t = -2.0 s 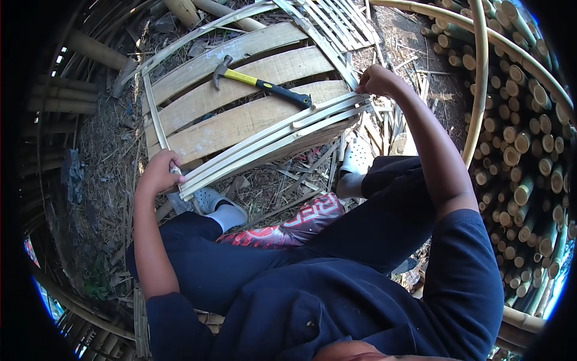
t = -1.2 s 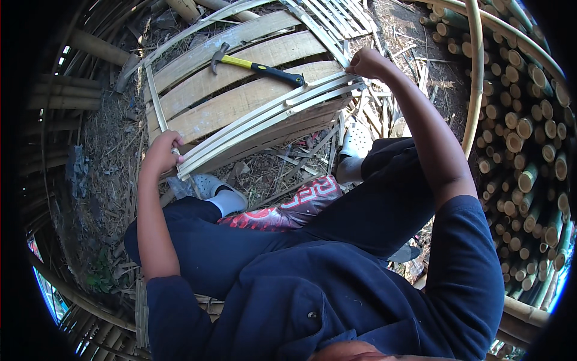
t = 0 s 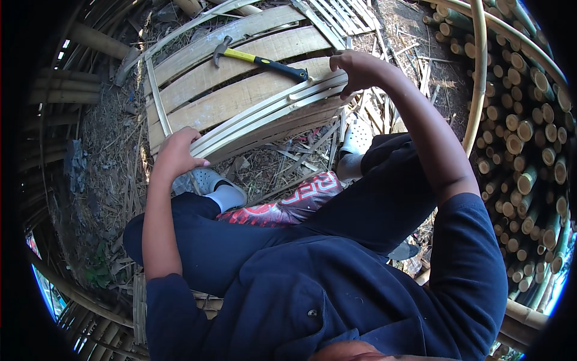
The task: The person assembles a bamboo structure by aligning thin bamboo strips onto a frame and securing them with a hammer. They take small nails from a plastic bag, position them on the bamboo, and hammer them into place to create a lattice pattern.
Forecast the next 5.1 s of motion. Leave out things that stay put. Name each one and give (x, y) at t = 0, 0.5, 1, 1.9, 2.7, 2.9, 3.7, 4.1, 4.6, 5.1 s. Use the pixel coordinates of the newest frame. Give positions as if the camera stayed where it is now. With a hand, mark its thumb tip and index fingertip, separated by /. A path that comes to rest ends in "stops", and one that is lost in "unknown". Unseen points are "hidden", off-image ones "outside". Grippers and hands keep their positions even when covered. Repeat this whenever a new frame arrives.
bunch of long pale bamboo strips: (269, 110) (269, 110) (266, 109) (253, 117) stops
rectangular bamboo strip frame: (245, 54) (245, 55) (245, 53) (225, 67) stops
thin bamboo offcut: hidden hidden hidden hidden hidden hidden (184, 175) (195, 178) (201, 179) (182, 186)
left hand: (203, 164)/(196, 140) (203, 162)/(194, 142) (204, 161)/(194, 141) (188, 148)/(176, 127) (200, 180)/(197, 176) (195, 189)/(191, 186) (161, 164)/(158, 162) (199, 187)/(196, 191) (210, 188)/(208, 190) (185, 175)/(187, 178)
right hand: (342, 95)/(336, 71) (341, 92)/(333, 69) (339, 93)/(330, 68) (289, 56)/(295, 50) (245, 94)/(249, 89) (227, 110)/(230, 104) (240, 97)/(244, 91) (241, 102)/(246, 97) (236, 101)/(242, 95) (239, 96)/(243, 92)

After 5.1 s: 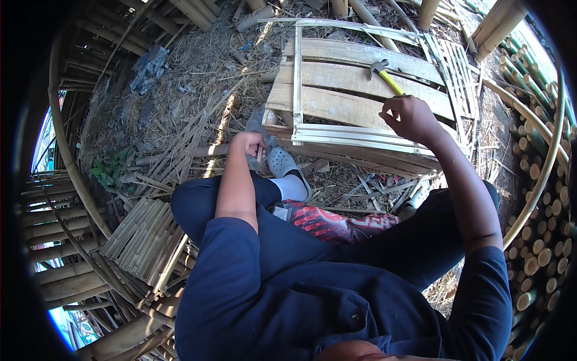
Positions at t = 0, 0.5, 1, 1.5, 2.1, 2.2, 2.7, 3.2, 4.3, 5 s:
clear plastic bag of nails: (257, 129) (257, 129) (257, 129) (257, 129) (251, 122) (237, 120) (178, 60) (396, 89) (363, 106) (363, 97)
thin bamboo offcut: (260, 152) (226, 85) (205, 101) (203, 48) hidden hidden hidden hidden hidden hidden
left hand: (267, 145)/(266, 148) (212, 109)/(210, 109) (193, 120)/(194, 118) (195, 71)/(180, 60) (232, 118)/(234, 116) (216, 108)/(218, 106) (175, 45)/(179, 23) (358, 73)/(355, 26) (352, 102)/(352, 53) (365, 114)/(370, 64)
right hand: (386, 115)/(388, 114) (386, 114)/(389, 112) (382, 119)/(386, 117) (376, 121)/(380, 119) (382, 120)/(387, 118) (376, 119)/(380, 116) (367, 115)/(371, 107) (364, 106)/(358, 104) (375, 102)/(372, 109) (371, 82)/(359, 85)

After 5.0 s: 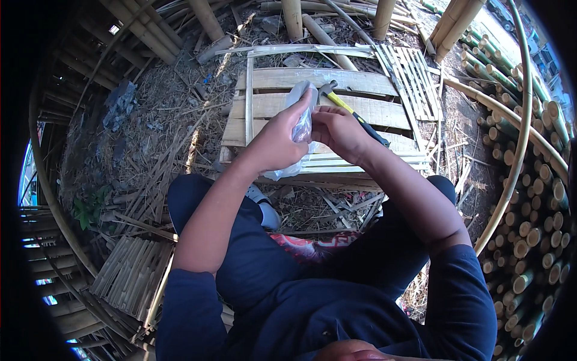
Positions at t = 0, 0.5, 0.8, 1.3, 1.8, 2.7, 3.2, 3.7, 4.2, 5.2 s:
clear plastic bag of nails: (298, 131) (314, 126) (321, 125) (279, 104) (278, 120) (274, 112) (301, 109) (299, 133) (303, 133) (310, 128)
small nails: hidden hidden hidden hidden hidden hidden hidden hidden (315, 149) (316, 119)
left hand: (306, 145)/(308, 92) (285, 154)/(294, 107) (302, 150)/(297, 96) (267, 155)/(274, 109) (265, 152)/(271, 100) (315, 144)/(311, 89) (281, 145)/(282, 97) (275, 189)/(281, 138) (285, 190)/(293, 141) (288, 187)/(296, 137)
right hand: (312, 109)/(301, 114) (341, 121)/(342, 102) (356, 118)/(354, 109) (299, 147)/(290, 134) (298, 146)/(291, 128) (285, 153)/(280, 145) (322, 126)/(323, 126) (313, 157)/(319, 154) (324, 150)/(326, 150) (324, 121)/(326, 118)

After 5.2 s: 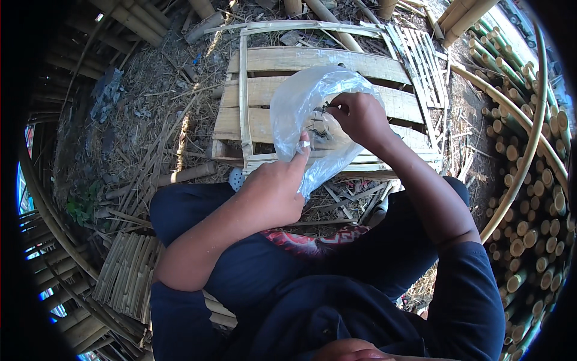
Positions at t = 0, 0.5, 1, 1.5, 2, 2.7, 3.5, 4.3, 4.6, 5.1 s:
clear plastic bag of nails: (320, 126) (320, 123) (315, 122) (290, 87) (143, 92) (179, 145) (192, 146) (183, 152) stops
small nails: (323, 109) (326, 100) (322, 105) (351, 85) (370, 85) (339, 95) (329, 98) (307, 124) (276, 120) (243, 111)
left hand: (292, 192)/(301, 134) (294, 187)/(300, 129) (296, 185)/(299, 128) (261, 90)/(228, 44) (109, 89)/(83, 90) (155, 126)/(153, 116) (191, 145)/(187, 145) (301, 145)/(303, 125) (278, 126)/(278, 116) (244, 119)/(244, 106)
right hand: (331, 112)/(334, 108) (330, 103)/(336, 104) (325, 105)/(333, 105) (355, 85)/(357, 83) (377, 82)/(368, 92) (341, 92)/(341, 100) (330, 106)/(333, 112) (308, 123)/(313, 128) (365, 115)/(370, 110) (366, 105)/(372, 100)

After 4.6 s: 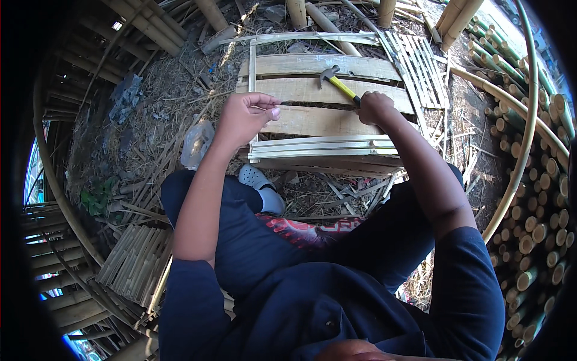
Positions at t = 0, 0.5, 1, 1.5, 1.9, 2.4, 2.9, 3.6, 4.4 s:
claw hammer with yellow and black handle: (354, 97) (351, 90) (408, 67) (458, 141) (455, 136) (452, 134) (448, 131) (446, 130) (448, 135)
bunch of long pale bamboo strips: (334, 146) (334, 146) (334, 146) (351, 142) (345, 138) (343, 134) (339, 130) (339, 127) (344, 129)
rectangular bamboo strip frame: (326, 90) (326, 90) (326, 90) (338, 87) (334, 82) (335, 83) stops
small nails: (276, 108) (249, 100) (318, 137) (331, 134) (322, 125) (320, 118) (311, 111) (316, 108) (322, 111)
left hand: (277, 113)/(278, 105) (249, 106)/(250, 97) (318, 139)/(315, 138) (331, 132)/(330, 130) (322, 126)/(321, 125) (321, 118)/(320, 116) (313, 111)/(312, 109) (316, 109)/(315, 107) (323, 112)/(320, 109)
right hand: (360, 110)/(365, 107) (361, 102)/(367, 97) (415, 80)/(410, 94) (435, 142)/(437, 156) (424, 140)/(429, 147) (422, 141)/(426, 148) stops

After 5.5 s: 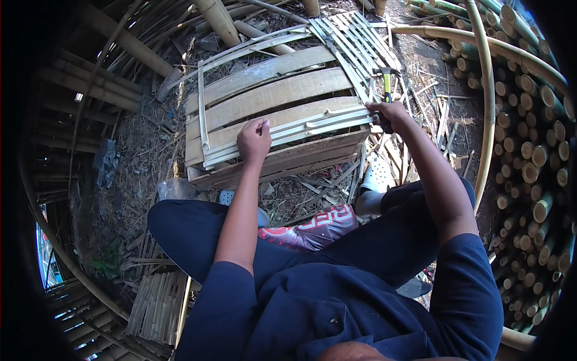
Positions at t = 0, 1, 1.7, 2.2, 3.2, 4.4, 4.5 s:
claw hammer with yellow and black handle: (388, 94) (388, 90) (412, 73) (438, 94) (386, 102) (405, 96) (404, 100)
small nails: (267, 123) (339, 87) (371, 104) (369, 103) (366, 96) (366, 106) (366, 105)
left hand: (267, 121)/(265, 122) (339, 87)/(336, 85) (370, 105)/(369, 103) (368, 104)/(368, 102) (365, 95)/(362, 95) (366, 106)/(365, 104) (367, 107)/(365, 105)
right hand: (367, 105)/(371, 114) (368, 104)/(373, 112) (413, 91)/(417, 100) (441, 110)/(448, 116) (369, 110)/(384, 123) (408, 96)/(419, 119) (407, 102)/(420, 123)

